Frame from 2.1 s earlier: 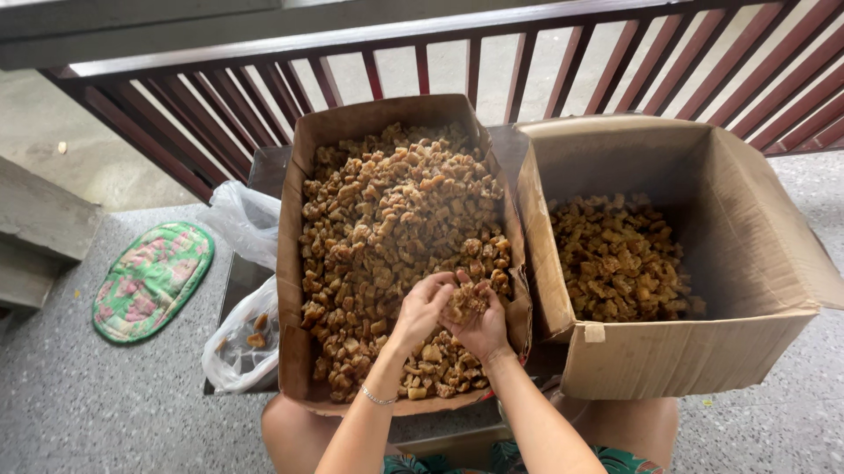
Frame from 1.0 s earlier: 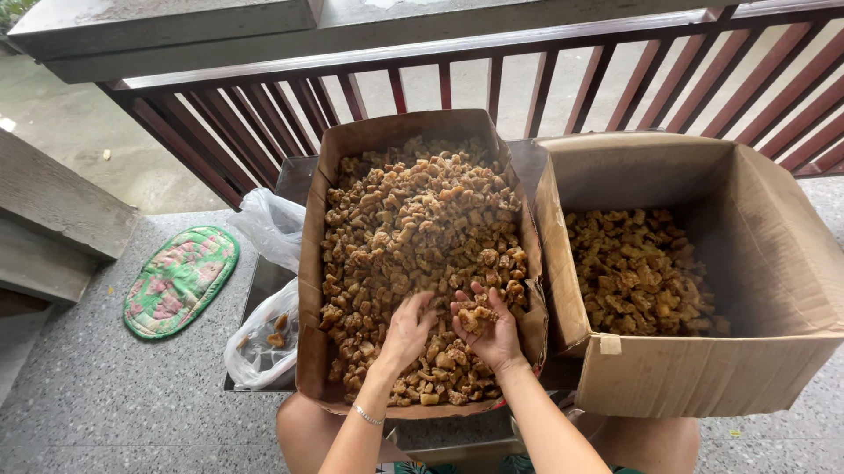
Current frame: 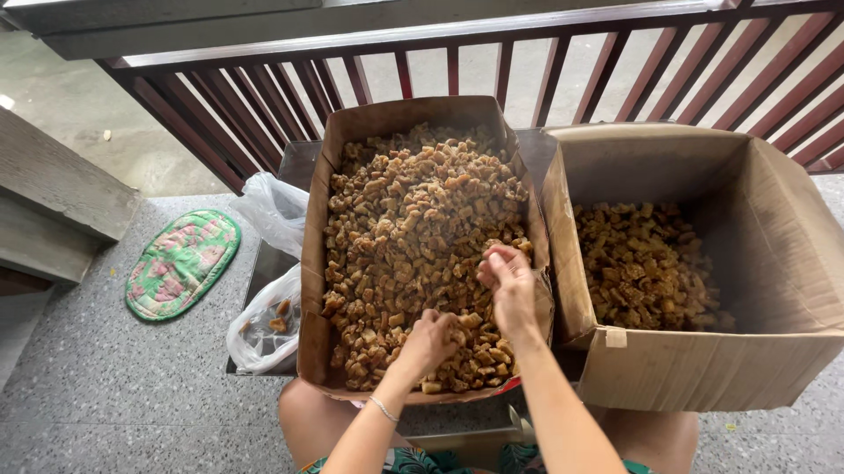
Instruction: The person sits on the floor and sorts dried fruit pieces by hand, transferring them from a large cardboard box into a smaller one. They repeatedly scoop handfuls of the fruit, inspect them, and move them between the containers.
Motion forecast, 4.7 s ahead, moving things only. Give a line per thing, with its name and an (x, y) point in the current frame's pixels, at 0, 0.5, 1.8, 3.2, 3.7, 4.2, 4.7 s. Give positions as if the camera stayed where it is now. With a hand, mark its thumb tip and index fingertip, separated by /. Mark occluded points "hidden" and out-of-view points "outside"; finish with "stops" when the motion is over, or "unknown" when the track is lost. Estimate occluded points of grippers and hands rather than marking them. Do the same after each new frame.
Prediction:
handful of dried fruit pieces: (460, 329) (471, 310) (469, 312) (476, 306) (474, 310) (475, 310) (492, 306)
left hand: (457, 346)/(455, 316) (470, 302)/(470, 277) (453, 290)/(458, 275) (430, 342)/(418, 318) (422, 307)/(429, 301) (459, 286)/(462, 263) (436, 318)/(442, 297)
right hand: (494, 259)/(490, 252) (496, 282)/(462, 278) (492, 291)/(466, 284) (506, 280)/(473, 273) (497, 283)/(471, 275) (499, 278)/(464, 281) (519, 286)/(493, 279)

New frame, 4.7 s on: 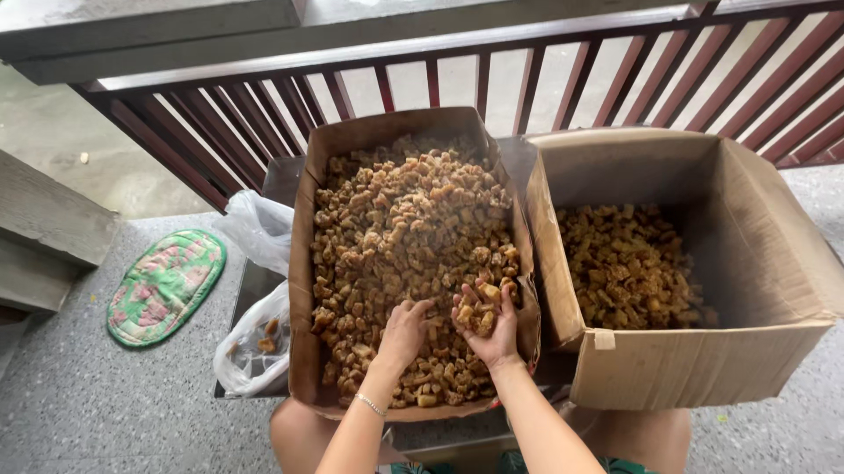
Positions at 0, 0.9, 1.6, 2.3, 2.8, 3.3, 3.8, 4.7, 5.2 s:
left hand: (425, 323)/(430, 302) (431, 340)/(443, 318) (426, 322)/(433, 305) (445, 301)/(455, 266) (430, 294)/(435, 278) (429, 294)/(436, 277) (434, 287)/(438, 269) (461, 319)/(450, 291) (452, 325)/(452, 295)
right hand: (507, 287)/(480, 282) (507, 286)/(479, 279) (504, 284)/(472, 273) (497, 286)/(463, 280) (500, 286)/(467, 281) (502, 283)/(469, 277) (505, 269)/(472, 267) (612, 234)/(620, 222) (475, 290)/(463, 288)

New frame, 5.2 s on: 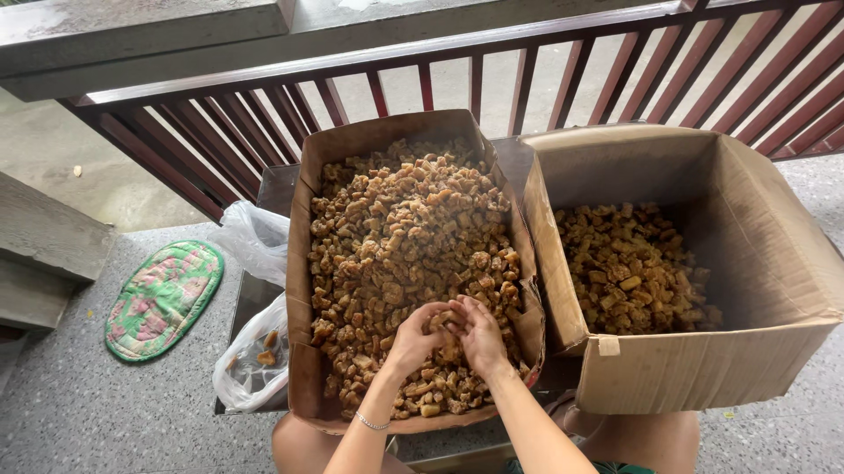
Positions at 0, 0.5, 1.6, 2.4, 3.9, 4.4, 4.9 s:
handful of dried fruit pieces: (447, 328) (460, 339) (462, 332) (459, 328) (472, 323) (471, 326) (459, 326)
left hand: (449, 337)/(447, 307) (433, 333)/(448, 287) (443, 314)/(438, 309) (447, 320)/(444, 302) (425, 302)/(426, 281) (460, 336)/(450, 312) (447, 307)/(457, 306)
right hand: (471, 300)/(459, 298) (481, 304)/(450, 307) (465, 315)/(458, 308) (460, 316)/(452, 306) (497, 296)/(467, 294) (497, 299)/(462, 295) (473, 307)/(451, 308)

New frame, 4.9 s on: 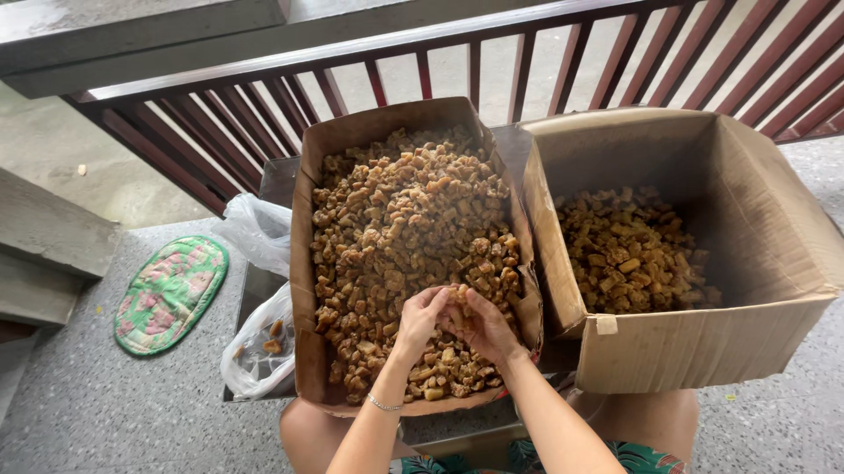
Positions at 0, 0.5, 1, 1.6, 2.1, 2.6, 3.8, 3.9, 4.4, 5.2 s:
handful of dried fruit pieces: (459, 305) (469, 302) (474, 299) (683, 229) hidden hidden hidden hidden hidden hidden
left hand: (447, 287)/(456, 285) (459, 290)/(457, 282) (446, 296)/(443, 262) (431, 314)/(419, 286) (429, 317)/(421, 289) (428, 320)/(422, 293) (447, 293)/(449, 283) (447, 292)/(448, 281) (444, 286)/(444, 276) (459, 249)/(467, 247)
right hand: (473, 286)/(450, 288) (476, 288)/(468, 285) (497, 277)/(475, 277) (693, 203)/(682, 208) (508, 210)/(511, 196) (459, 295)/(460, 275) (502, 268)/(469, 263) (500, 271)/(473, 271) (462, 288)/(454, 282) (500, 268)/(459, 265)

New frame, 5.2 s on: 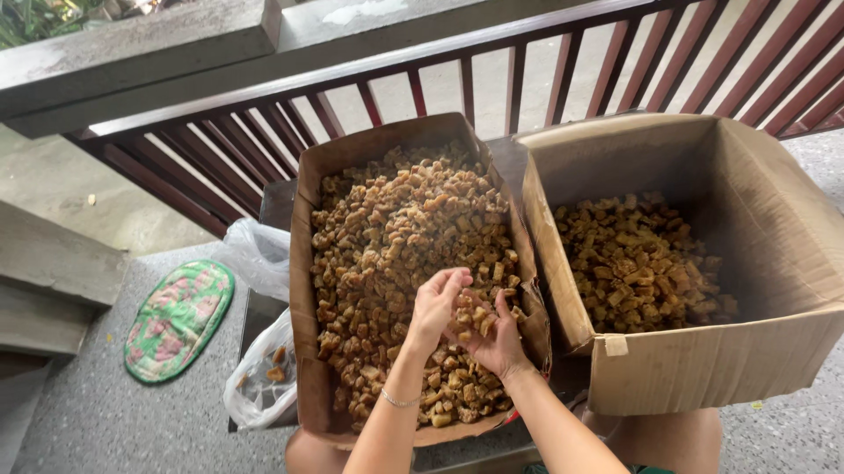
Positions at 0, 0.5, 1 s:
left hand: (460, 273)/(468, 270) (440, 292)/(441, 281) (409, 327)/(403, 311)

